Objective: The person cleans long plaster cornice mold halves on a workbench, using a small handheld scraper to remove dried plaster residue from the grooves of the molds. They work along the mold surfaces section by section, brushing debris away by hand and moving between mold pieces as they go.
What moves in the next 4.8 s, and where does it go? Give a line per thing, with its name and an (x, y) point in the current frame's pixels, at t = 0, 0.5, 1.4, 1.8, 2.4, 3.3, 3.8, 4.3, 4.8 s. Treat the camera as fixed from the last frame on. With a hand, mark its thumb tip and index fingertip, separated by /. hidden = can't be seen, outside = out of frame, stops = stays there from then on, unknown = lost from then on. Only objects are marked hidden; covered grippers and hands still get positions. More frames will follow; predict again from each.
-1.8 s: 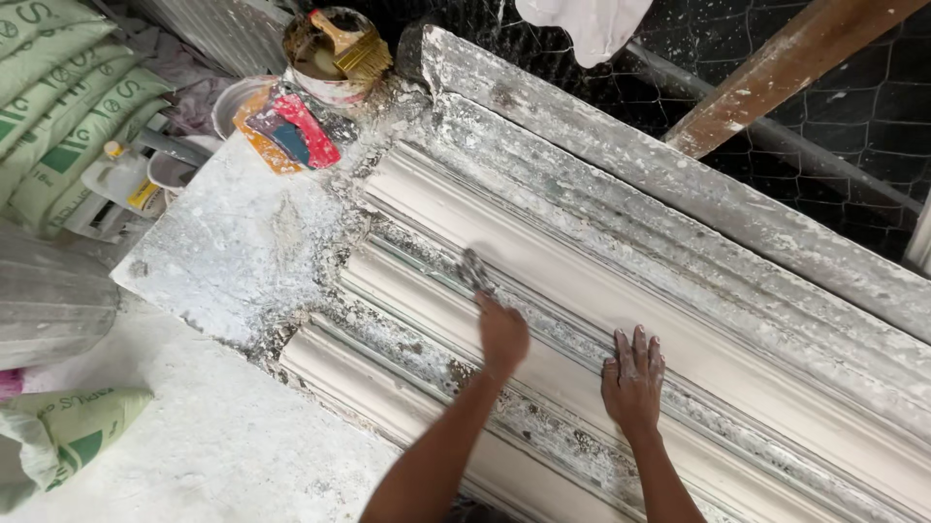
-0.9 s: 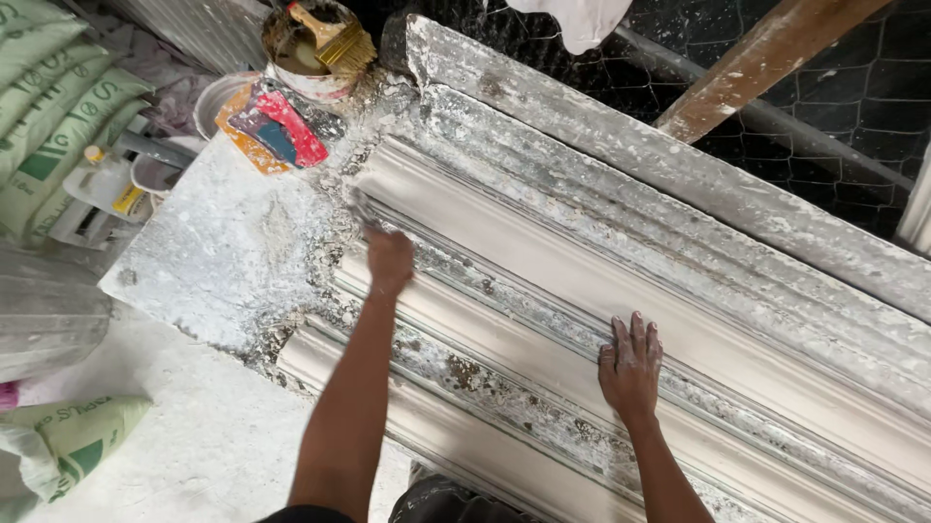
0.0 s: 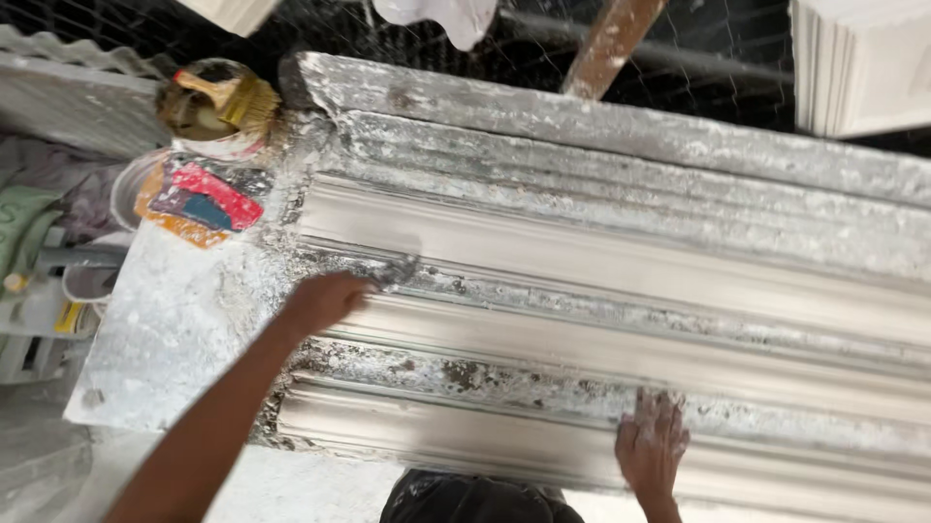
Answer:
small metal scraper with dark handle: (384, 278) (487, 293) (568, 304) (792, 337) (796, 334) outside outside outside outside
left hand: (365, 300)/(372, 289) (463, 308)/(471, 309) (549, 317)/(553, 310) (782, 350)/(771, 347) (785, 345)/(770, 342) outside outside outside outside
right hand: (627, 419)/(643, 391) (647, 424)/(665, 401) (687, 434)/(710, 416) (660, 439)/(683, 417) (820, 471)/(853, 455) outside outside outside outside

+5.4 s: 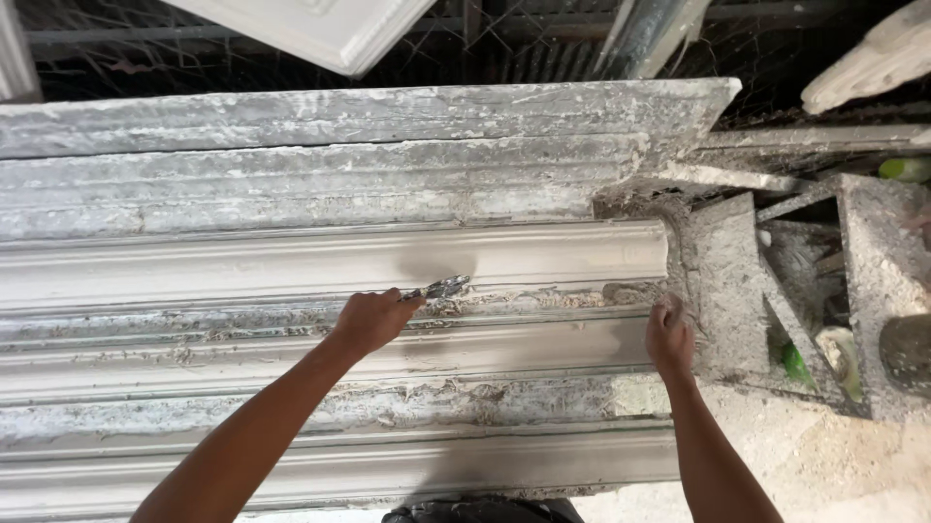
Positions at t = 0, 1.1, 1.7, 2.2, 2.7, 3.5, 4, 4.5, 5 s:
small metal scraper with dark handle: (432, 292) (479, 303) (551, 301) (578, 299) (643, 301) (537, 216) (529, 298) (418, 319) (417, 322)
left hand: (399, 313)/(415, 301) (463, 324)/(457, 323) (535, 319)/(544, 307) (565, 320)/(578, 304) (631, 328)/(630, 316) (512, 222)/(524, 225) (504, 312)/(520, 283) (390, 344)/(413, 329) (395, 348)/(409, 331)
right hand: (659, 304)/(671, 293) (660, 317)/(668, 312) (659, 315)/(664, 305) (661, 316)/(666, 307) (666, 318)/(669, 310) (668, 322)/(672, 312) (663, 325)/(662, 316) stops

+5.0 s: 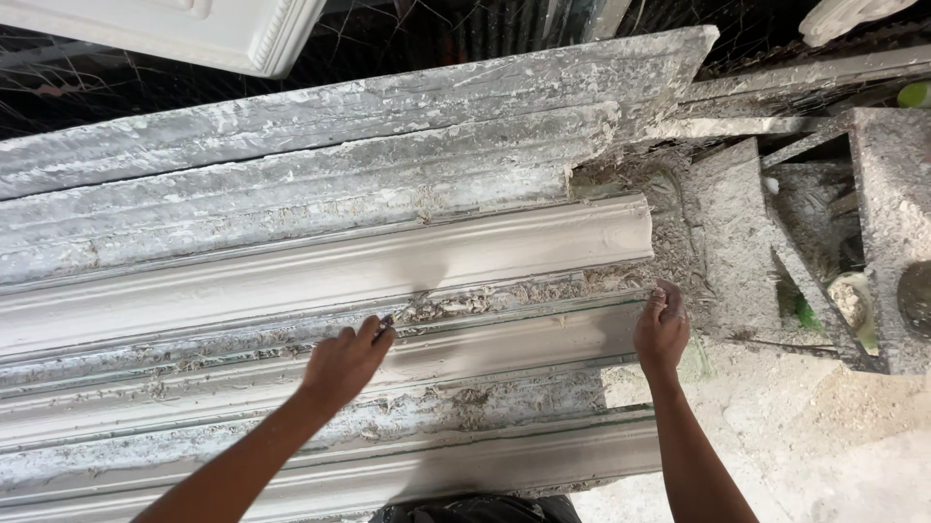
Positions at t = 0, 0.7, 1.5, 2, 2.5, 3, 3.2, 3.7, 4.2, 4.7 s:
small metal scraper with dark handle: (393, 318) (413, 302) (486, 302) (624, 291) (555, 186) (570, 182) (536, 188) (331, 416) outside outside
left hand: (373, 348)/(385, 329) (394, 330)/(413, 312) (473, 315)/(480, 296) (593, 306)/(592, 298) (531, 199)/(543, 193) (543, 191)/(555, 197) (528, 196)/(535, 194) (351, 442)/(325, 422) outside outside
right hand: (657, 291)/(658, 280) (662, 287)/(662, 279) (657, 293)/(659, 280) (655, 301)/(655, 282) (651, 305)/(652, 285) (651, 301)/(654, 284) (652, 298)/(654, 283) (621, 301)/(633, 282) (224, 469)/(238, 478) outside

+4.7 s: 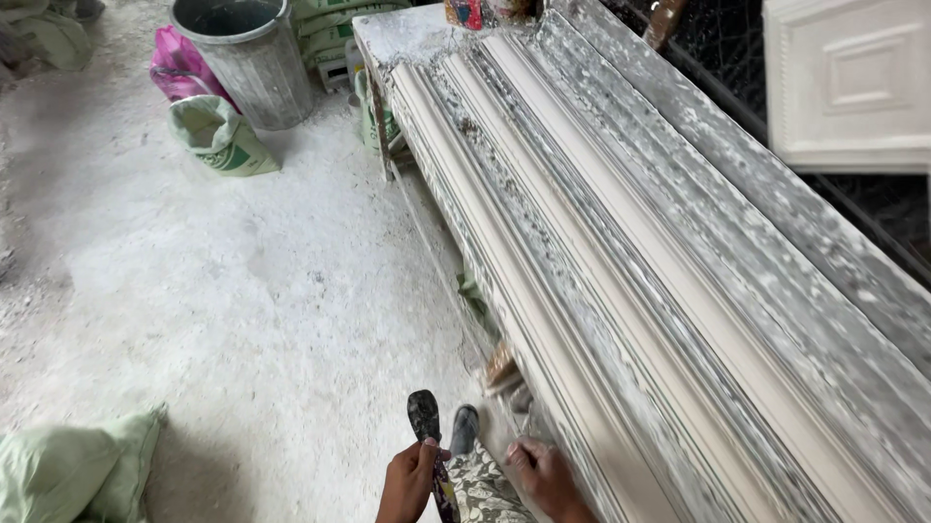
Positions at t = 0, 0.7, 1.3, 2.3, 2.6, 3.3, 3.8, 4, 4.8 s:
small metal scraper with dark handle: (432, 449) (500, 227) (538, 170) (498, 141) (493, 138) (506, 129) (491, 104) (489, 117) (472, 94)
left hand: (431, 437)/(443, 459) (484, 201)/(480, 200) (525, 172)/(525, 171) (479, 157)/(479, 160) (472, 141)/(485, 132) (462, 125)/(467, 109) (479, 108)/(484, 113) (473, 111)/(483, 114) (459, 84)/(473, 99)
right hand: (507, 446)/(503, 448) (501, 240)/(511, 226) (538, 172)/(540, 169) (495, 140)/(500, 145) (489, 135)/(498, 140) (501, 121)/(499, 146) (482, 125)/(479, 144) (516, 193)/(526, 200) (525, 254)/(553, 276)

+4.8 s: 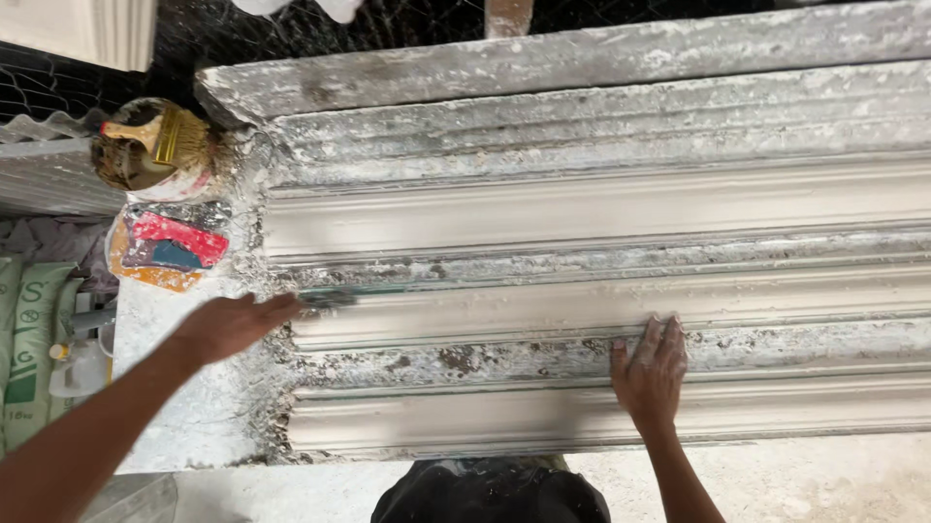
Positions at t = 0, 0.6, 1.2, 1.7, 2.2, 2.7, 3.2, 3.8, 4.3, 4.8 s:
small metal scraper with dark handle: (313, 302) (339, 301) (368, 283) (490, 282) (628, 280) (548, 297) (441, 285) (568, 271) (551, 263) (723, 261)
left hand: (289, 320)/(323, 303) (311, 312)/(356, 298) (347, 295)/(363, 276) (465, 295)/(478, 277) (609, 290)/(610, 280) (525, 309)/(530, 302) (404, 286)/(428, 275) (542, 271)/(558, 268) (530, 258)/(540, 253) (704, 259)/(709, 258)

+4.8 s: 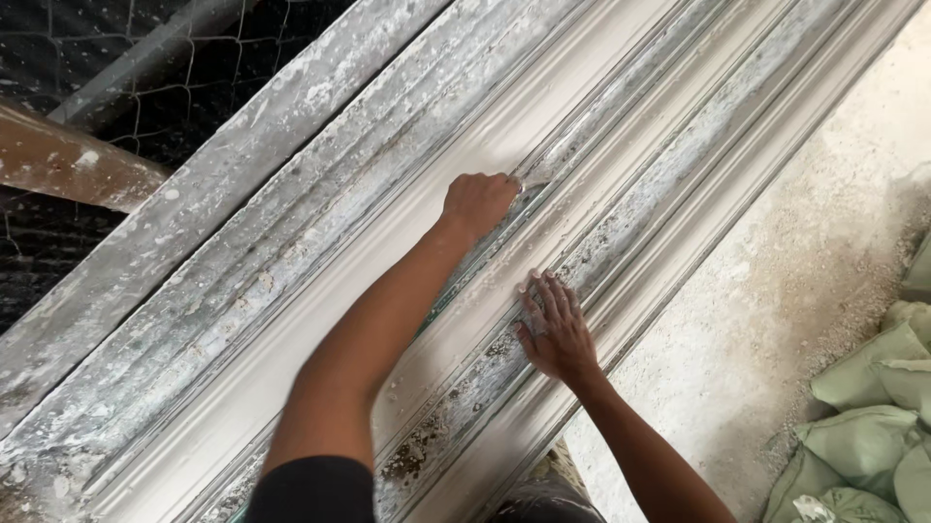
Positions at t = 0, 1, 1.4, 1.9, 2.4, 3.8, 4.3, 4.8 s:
small metal scraper with dark handle: (524, 186) (492, 232) (458, 277) (428, 308) (528, 200) (640, 83) (504, 208) (561, 152)
left hand: (510, 196)/(513, 191) (475, 260)/(486, 231) (424, 320)/(439, 289) (411, 354)/(423, 325) (523, 221)/(521, 213) (622, 105)/(622, 99) (503, 226)/(490, 208) (552, 172)/(543, 169)
right hand: (516, 321)/(524, 282) (567, 268)/(564, 231) (611, 214)/(608, 179) (611, 213)/(612, 178) (623, 212)/(618, 183) (614, 226)/(605, 201) (704, 111)/(704, 83) (714, 104)/(709, 75)

